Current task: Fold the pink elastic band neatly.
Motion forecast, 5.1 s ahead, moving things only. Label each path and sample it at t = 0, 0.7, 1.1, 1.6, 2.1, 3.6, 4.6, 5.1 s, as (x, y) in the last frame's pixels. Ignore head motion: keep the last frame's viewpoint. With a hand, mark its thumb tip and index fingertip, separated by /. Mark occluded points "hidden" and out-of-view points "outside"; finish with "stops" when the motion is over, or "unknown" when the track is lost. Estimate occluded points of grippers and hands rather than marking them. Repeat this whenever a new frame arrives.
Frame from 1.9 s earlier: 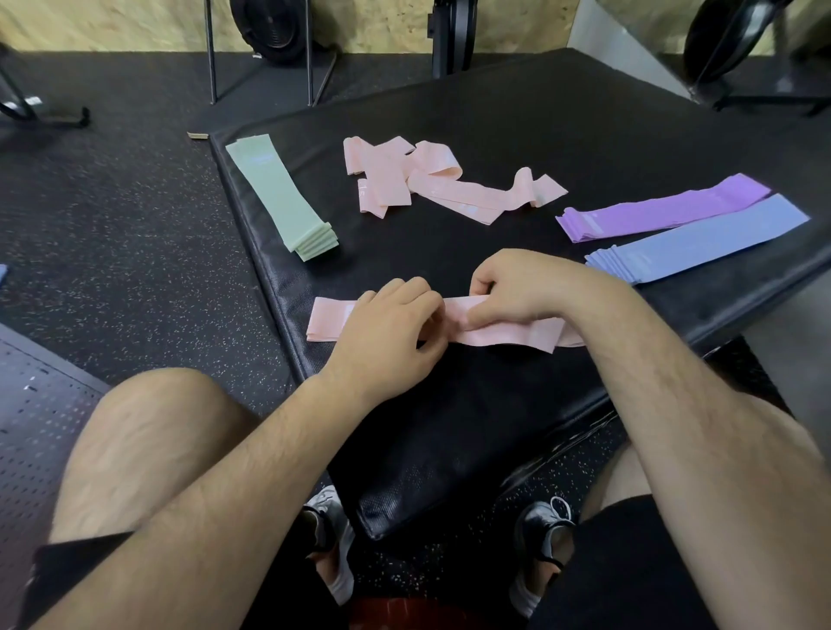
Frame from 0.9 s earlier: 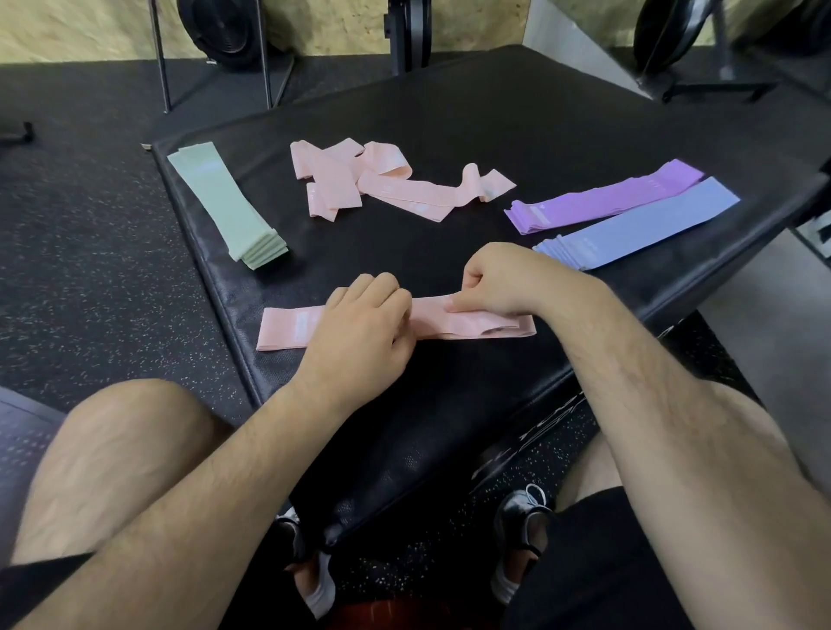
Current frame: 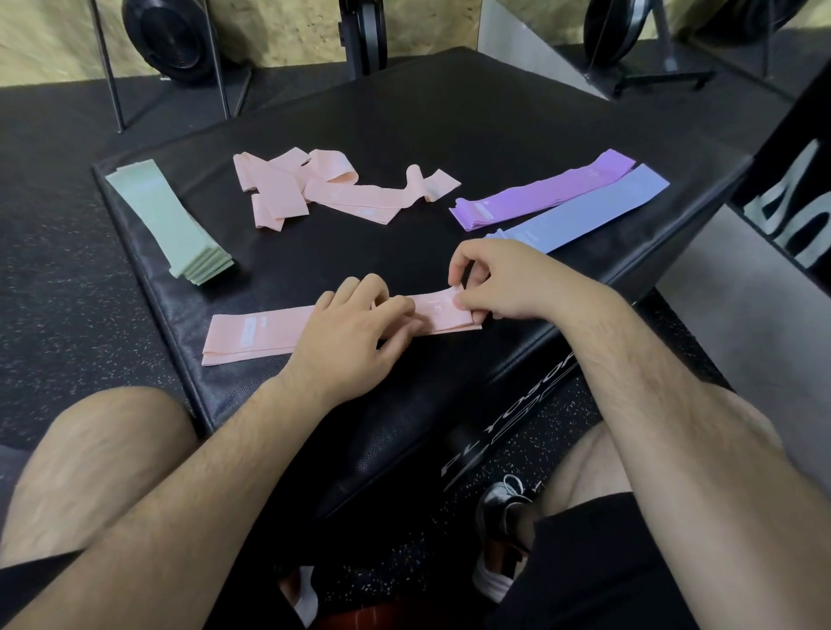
pink elastic band: (340, 325) (366, 326) (366, 326) (366, 326) (366, 326) (366, 326) hidden hidden
pink elastic band: (404, 197) (404, 197) (404, 197) (391, 192) (353, 190) (371, 350) (351, 334) (342, 341)
left hand: (414, 322)/(404, 312) (387, 276)/(384, 256) (352, 235)/(348, 226) (365, 228)/(367, 201) (346, 199)/(346, 156) (271, 290)/(257, 276) (226, 363)/(228, 297) (222, 359)/(224, 315)
right hand: (466, 301)/(455, 288) (415, 266)/(401, 266) (369, 224)/(357, 224) (389, 202)/(394, 171) (369, 181)/(341, 182) (280, 293)/(295, 307) (261, 311)/(270, 315) (247, 320)/(255, 323)

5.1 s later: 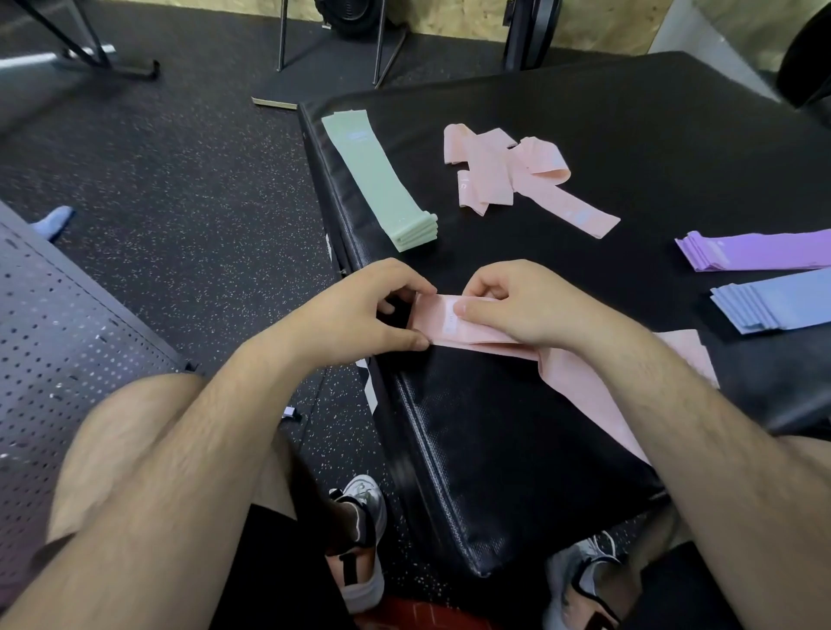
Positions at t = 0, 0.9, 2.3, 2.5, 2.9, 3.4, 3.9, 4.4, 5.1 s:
pink elastic band: (552, 360) (560, 359) (554, 352) (560, 341) (549, 329) (551, 335) (561, 336) (557, 334) (535, 335)
left hand: (426, 340)/(437, 295) (454, 316)/(435, 307) (504, 336)/(502, 327) (507, 332)/(501, 325) (507, 330)/(500, 326) (512, 330)/(511, 327) (600, 347)/(589, 338) (601, 348)/(597, 335) (656, 361)/(653, 354)
right hand: (458, 307)/(465, 313) (462, 315)/(484, 314) (519, 334)/(544, 340) (542, 319)/(573, 334) (570, 335)/(607, 337) (585, 339)/(612, 339) (614, 339)/(639, 351) (674, 339)/(684, 342) (716, 345)/(713, 331)

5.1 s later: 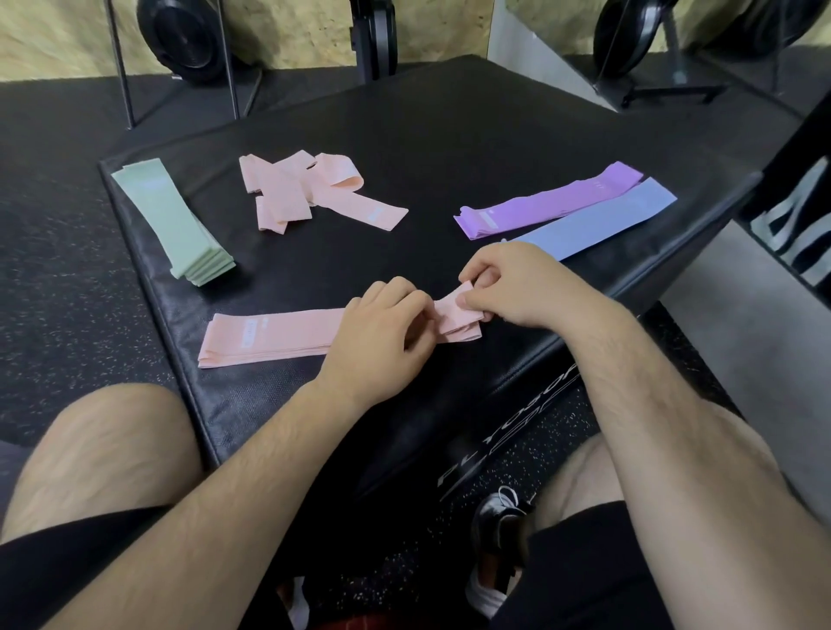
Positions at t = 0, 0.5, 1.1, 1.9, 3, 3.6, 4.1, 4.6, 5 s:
pink elastic band: (335, 330) (334, 332) (324, 334) (354, 339) stops
pink elastic band: (338, 199) (338, 199) (338, 199) (338, 199) (332, 197) (347, 192) (345, 177) (342, 273) (352, 280)
left hand: (427, 324)/(428, 318) (443, 343)/(430, 314) (443, 335)/(432, 309) (365, 236)/(364, 218) (357, 246)/(362, 230) (373, 211)/(370, 211) (336, 165)/(333, 186) (258, 212)/(253, 220) (236, 245)/(243, 227)
right hand: (468, 298)/(463, 286) (460, 345)/(445, 303) (452, 333)/(442, 310) (373, 245)/(363, 224) (390, 235)/(391, 239) (384, 213)/(376, 211) (362, 219)/(339, 197) (274, 207)/(294, 232) (244, 236)/(260, 246)

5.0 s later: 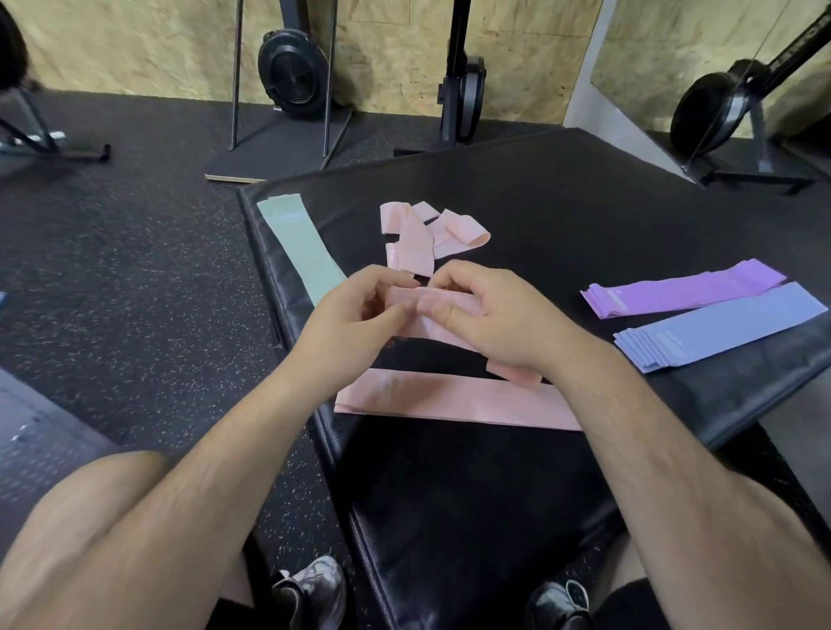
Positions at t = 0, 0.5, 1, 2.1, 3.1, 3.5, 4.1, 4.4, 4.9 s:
pink elastic band: (487, 344) (455, 378) (462, 389) (487, 405) (482, 400) (463, 387) (474, 391) (482, 388) (483, 392)
left hand: (406, 301)/(417, 286) (376, 329)/(379, 328) (362, 351)/(375, 354) (360, 382)/(367, 379) (428, 402)/(419, 387) (425, 400)/(421, 384) (428, 405)/(431, 391) (480, 403)/(478, 395) (494, 396)/(485, 390)
right hand: (425, 297)/(432, 307) (383, 354)/(396, 356) (378, 371)/(391, 375) (417, 381)/(451, 378) (443, 385)/(469, 393) (467, 384)/(490, 382) (499, 393)/(513, 398) (502, 389)/(512, 395) (513, 395)/(534, 401)

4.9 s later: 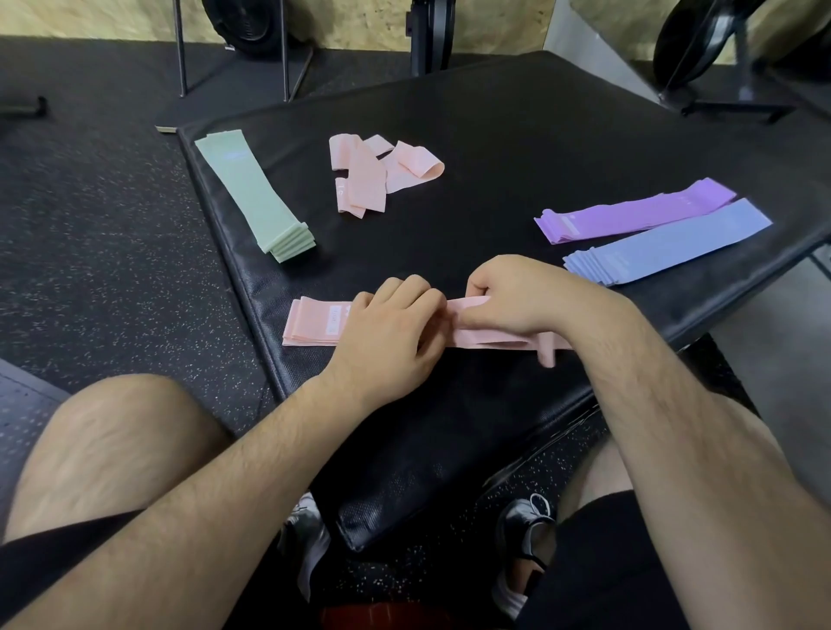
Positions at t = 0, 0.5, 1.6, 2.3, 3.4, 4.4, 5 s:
pink elastic band: (435, 321) (444, 319) (410, 323) (403, 322) (436, 330) stops
pink elastic band: (365, 174) (365, 174) (365, 174) (365, 174) (365, 174) (452, 255) (447, 280)
left hand: (438, 320)/(432, 315) (456, 322)/(436, 317) (511, 340)/(518, 324) (506, 318)/(517, 309) (379, 218)/(377, 213) (386, 212)/(399, 185) (380, 230)/(382, 219)
right hand: (456, 317)/(477, 322) (494, 306)/(506, 306) (560, 315)/(553, 299) (546, 293)/(533, 299) (419, 230)/(408, 217) (435, 195)/(437, 212) (401, 230)/(410, 246)

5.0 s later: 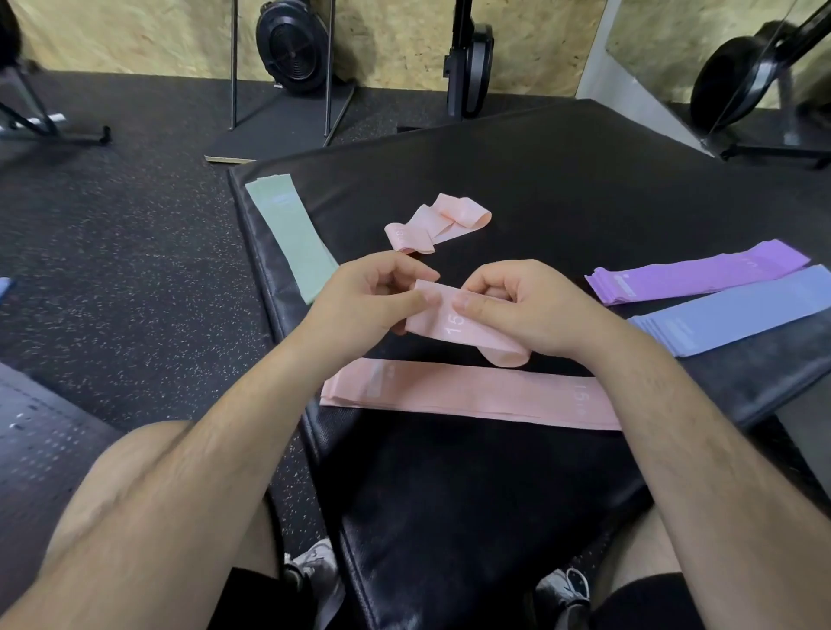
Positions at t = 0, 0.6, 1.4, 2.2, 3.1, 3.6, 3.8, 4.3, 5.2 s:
pink elastic band: (493, 340) (460, 378) (463, 390) (477, 389) (463, 389) (471, 383) (471, 380) (479, 377) (463, 382)
left hand: (432, 293)/(434, 282) (358, 347)/(360, 339) (338, 368)/(363, 368) (400, 397)/(375, 372) (395, 384)/(388, 380) (460, 420)/(441, 401) (471, 412)/(446, 398) (470, 413)/(451, 393) (527, 410)/(522, 401)
right hand: (455, 295)/(463, 312) (371, 354)/(399, 356) (387, 368)/(413, 363) (413, 375)/(457, 375) (458, 381)/(501, 384) (471, 387)/(506, 394) (482, 385)/(512, 390) (524, 376)/(543, 382) (534, 376)/(559, 388)

